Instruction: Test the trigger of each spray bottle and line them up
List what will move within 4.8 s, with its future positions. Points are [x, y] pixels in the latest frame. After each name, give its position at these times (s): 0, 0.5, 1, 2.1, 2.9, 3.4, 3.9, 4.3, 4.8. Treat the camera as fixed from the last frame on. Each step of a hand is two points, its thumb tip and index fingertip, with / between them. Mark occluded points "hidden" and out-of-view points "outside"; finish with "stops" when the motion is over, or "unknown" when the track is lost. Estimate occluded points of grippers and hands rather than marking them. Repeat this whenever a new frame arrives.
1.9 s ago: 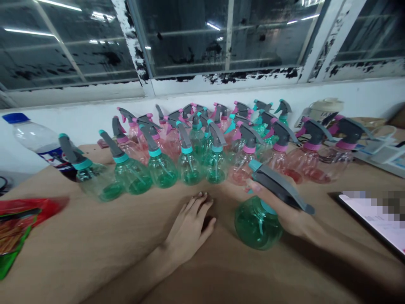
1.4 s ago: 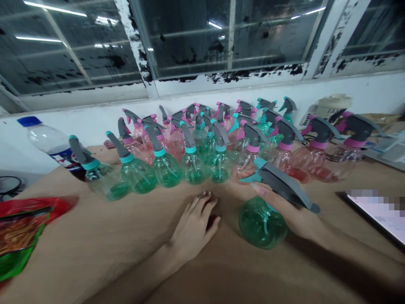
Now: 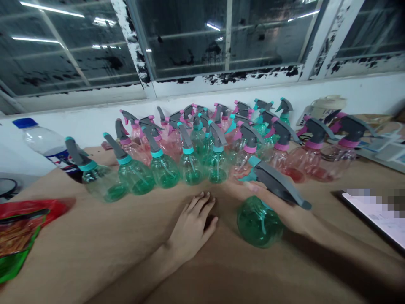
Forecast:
green spray bottle with grey and teal trigger: [263, 210] [261, 209] [263, 209] [262, 209] [263, 212] [260, 210] [267, 214] [275, 217] [226, 247]
right hand: [247, 187]/[245, 181] [246, 189]/[243, 172] [252, 184]/[251, 187] [250, 189]/[241, 178] [251, 188]/[250, 193] [247, 190]/[241, 177] [248, 188]/[244, 184] [249, 186]/[249, 189] [199, 209]/[204, 183]

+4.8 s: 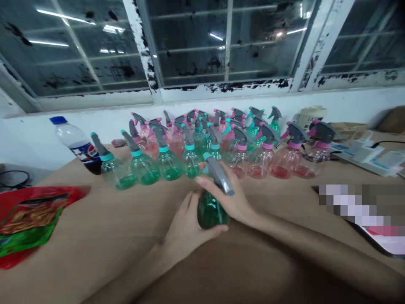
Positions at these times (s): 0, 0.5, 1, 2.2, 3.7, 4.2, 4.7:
green spray bottle with grey and teal trigger: [214, 200] [51, 235] [29, 226] hidden [106, 162] stops
green spray bottle with grey and teal trigger: [114, 167] [114, 167] [112, 170] [156, 216] [231, 204] stops
left hand: [223, 226]/[207, 189] [87, 239]/[77, 220] [61, 231]/[49, 217] unknown
right hand: [197, 184]/[202, 169] [81, 208]/[99, 172] [89, 172]/[112, 157] [140, 221]/[153, 199] [216, 189]/[211, 180] [214, 186]/[213, 185] [216, 188]/[212, 181]

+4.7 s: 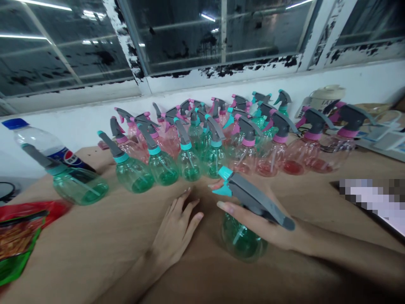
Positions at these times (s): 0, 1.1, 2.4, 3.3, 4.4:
right hand: [224, 206]/[217, 195] [227, 204]/[221, 198] [227, 205]/[224, 197] [230, 204]/[229, 204] unknown

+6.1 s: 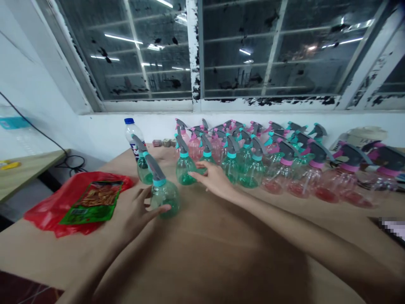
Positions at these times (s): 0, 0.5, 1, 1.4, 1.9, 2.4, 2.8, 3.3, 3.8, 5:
green spray bottle with grey and teal trigger: [163, 191] [160, 180] [164, 173] [168, 167] [169, 161] stops
green spray bottle with grey and teal trigger: [185, 164] [185, 165] [189, 189] [215, 207] [232, 215] [269, 228] [310, 236] [288, 208] [281, 203] [285, 203]
left hand: [169, 203]/[160, 189] [162, 191]/[151, 180] unknown
right hand: [190, 174]/[194, 165] [178, 165]/[189, 155] [178, 192]/[194, 173] [204, 213]/[215, 195] [226, 223]/[228, 194] [274, 238]/[267, 204] [300, 216]/[295, 197] [278, 188]/[281, 187] [267, 184]/[264, 179] [273, 185]/[265, 178]

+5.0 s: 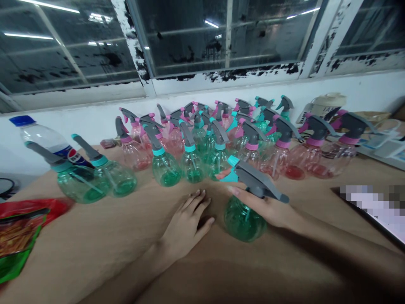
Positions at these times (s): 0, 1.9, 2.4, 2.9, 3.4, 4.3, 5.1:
green spray bottle with grey and teal trigger: [247, 208] [252, 210] [252, 209] [252, 209] [252, 212] [252, 220] [228, 237]
left hand: [212, 219]/[211, 200] [212, 220]/[211, 201] [212, 220]/[211, 201] [213, 220]/[211, 201] [212, 220]/[211, 202] [210, 217]/[211, 200] [205, 233]/[210, 217]
right hand: [230, 190]/[222, 180] [245, 195]/[248, 196] [243, 195]/[240, 195] [240, 193]/[240, 189] unknown

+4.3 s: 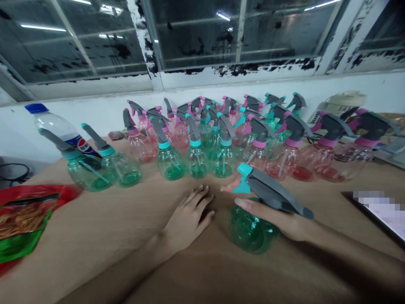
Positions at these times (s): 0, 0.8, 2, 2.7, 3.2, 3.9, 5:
green spray bottle with grey and teal trigger: [257, 217] [224, 240] [138, 184] [139, 169] [135, 164] [131, 165] [131, 165]
green spray bottle with grey and teal trigger: [169, 155] [169, 155] [169, 155] [169, 155] [169, 155] [169, 154] [172, 188]
left hand: [212, 212]/[214, 196] [207, 228]/[213, 212] [149, 201]/[138, 180] [151, 183]/[137, 168] [145, 177]/[128, 160] [174, 164]/[160, 156] [186, 196]/[155, 189]
right hand: [239, 203]/[231, 194] [215, 213]/[205, 189] [185, 205]/[187, 199] [199, 216]/[213, 205] [223, 216]/[219, 213] [247, 229]/[256, 238] [248, 237]/[243, 230]

